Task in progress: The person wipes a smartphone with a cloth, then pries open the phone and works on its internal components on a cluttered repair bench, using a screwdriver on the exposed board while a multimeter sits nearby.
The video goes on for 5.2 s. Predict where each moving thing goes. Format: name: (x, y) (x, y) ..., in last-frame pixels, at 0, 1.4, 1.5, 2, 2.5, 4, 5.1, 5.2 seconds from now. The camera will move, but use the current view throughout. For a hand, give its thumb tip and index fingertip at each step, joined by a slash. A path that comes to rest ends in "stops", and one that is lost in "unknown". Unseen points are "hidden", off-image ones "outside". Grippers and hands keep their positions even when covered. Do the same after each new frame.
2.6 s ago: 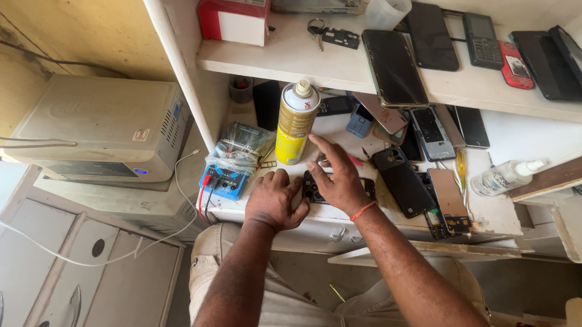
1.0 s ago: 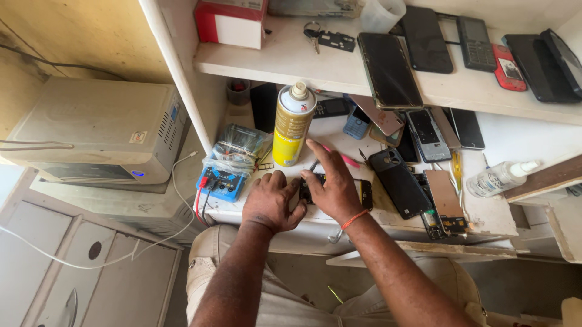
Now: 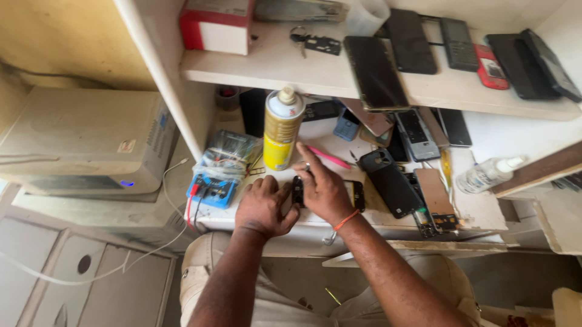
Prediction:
right hand: (300, 172)/(300, 141) (298, 171)/(299, 142) (301, 169)/(299, 141) (300, 172)/(304, 140) (303, 171)/(304, 141) (298, 165)/(299, 143) (305, 169)/(304, 131) (303, 169)/(306, 129)

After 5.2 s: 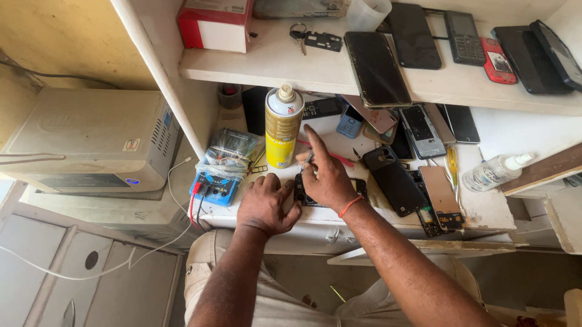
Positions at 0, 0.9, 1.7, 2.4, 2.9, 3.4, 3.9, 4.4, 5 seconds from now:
right hand: (305, 167)/(308, 127) (307, 165)/(312, 161) (305, 167)/(302, 160) (304, 168)/(305, 160) (307, 166)/(302, 158) (307, 164)/(305, 158) (307, 166)/(306, 157) (311, 167)/(306, 159) (320, 163)/(316, 156)

